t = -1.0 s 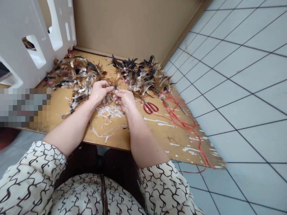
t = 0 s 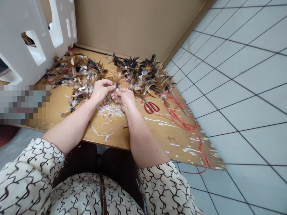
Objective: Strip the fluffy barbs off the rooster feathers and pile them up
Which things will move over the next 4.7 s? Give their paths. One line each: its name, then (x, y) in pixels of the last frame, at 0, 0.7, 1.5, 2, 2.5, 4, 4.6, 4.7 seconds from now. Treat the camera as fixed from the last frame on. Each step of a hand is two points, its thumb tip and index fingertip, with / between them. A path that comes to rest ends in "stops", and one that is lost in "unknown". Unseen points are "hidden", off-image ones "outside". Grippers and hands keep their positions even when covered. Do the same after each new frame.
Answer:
left hand: (116, 87)/(113, 86) (118, 88)/(109, 88) (109, 80)/(107, 80) (107, 96)/(113, 95) (107, 93)/(110, 94) (109, 91)/(110, 91) (118, 92)/(115, 91) (119, 92)/(114, 90)
right hand: (114, 89)/(115, 92) (113, 88)/(116, 93) (116, 90)/(117, 95) (119, 87)/(120, 92) (119, 87)/(119, 92) (116, 93)/(117, 98) (117, 87)/(119, 91) (115, 88)/(118, 92)

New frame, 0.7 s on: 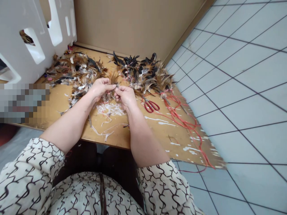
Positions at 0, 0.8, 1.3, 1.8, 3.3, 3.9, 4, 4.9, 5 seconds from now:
bunch of brown rooster feathers: (115, 81) (116, 82) (123, 80) (122, 80) (114, 84) (121, 79) (120, 79) (111, 81) (111, 81)
left hand: (118, 86)/(109, 87) (109, 79)/(107, 79) (107, 95)/(113, 94) (107, 92)/(110, 93) (109, 90)/(110, 90) (118, 91)/(115, 90) (119, 91)/(114, 89) (117, 90)/(111, 87) (117, 90)/(112, 87)
right hand: (113, 87)/(116, 92) (116, 89)/(117, 94) (119, 86)/(120, 90) (119, 86)/(119, 91) (116, 92)/(117, 97) (117, 86)/(119, 90) (115, 87)/(118, 91) (110, 93)/(113, 97) (110, 93)/(113, 98)

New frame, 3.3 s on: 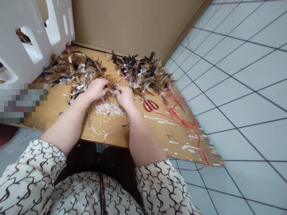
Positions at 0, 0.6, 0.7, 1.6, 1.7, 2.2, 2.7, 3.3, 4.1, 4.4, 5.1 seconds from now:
bunch of brown rooster feathers: (113, 84) (120, 78) (119, 78) (110, 80) (110, 81) (120, 79) (124, 78) (123, 78) (120, 79) (116, 79) (115, 80)
left hand: (108, 89)/(109, 90) (117, 90)/(114, 89) (118, 90)/(112, 88) (116, 89)/(110, 86) (116, 89)/(110, 87) (105, 77)/(103, 78) (100, 94)/(103, 92) (106, 89)/(107, 90) (105, 86)/(103, 85) (110, 83)/(107, 81) (113, 85)/(111, 84)
right hand: (115, 92)/(116, 97) (116, 85)/(117, 89) (113, 86)/(116, 91) (108, 92)/(112, 97) (109, 92)/(112, 97) (117, 85)/(117, 89) (121, 83)/(120, 86) (120, 84)/(118, 87) (116, 85)/(116, 88) (114, 86)/(112, 89) (110, 88)/(110, 90)

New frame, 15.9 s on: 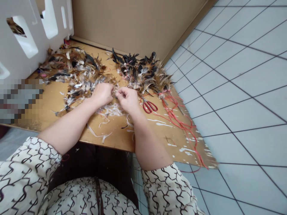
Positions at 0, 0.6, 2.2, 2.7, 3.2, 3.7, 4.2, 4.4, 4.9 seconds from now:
bunch of brown rooster feathers: (115, 87) (128, 81) (122, 85) (129, 95) (122, 84) (121, 81) (124, 80) (123, 78) (121, 79)
thin pale tying strip: (115, 90) (118, 87) (116, 90) (120, 94) (116, 88) (118, 87) (120, 88) (119, 88) (117, 88)
left hand: (110, 95)/(112, 96) (118, 88)/(116, 89) (113, 91)/(113, 91) (118, 97)/(117, 97) (115, 90)/(115, 89) (118, 89)/(117, 87) (120, 92)/(118, 91) (120, 92)/(118, 91) (118, 93)/(117, 93)
right hand: (116, 94)/(117, 97) (117, 91)/(121, 93) (115, 92)/(117, 95) (118, 93)/(121, 95) (115, 91)/(115, 95) (118, 86)/(120, 93) (121, 82)/(121, 87) (118, 86)/(120, 86) (114, 88)/(117, 89)

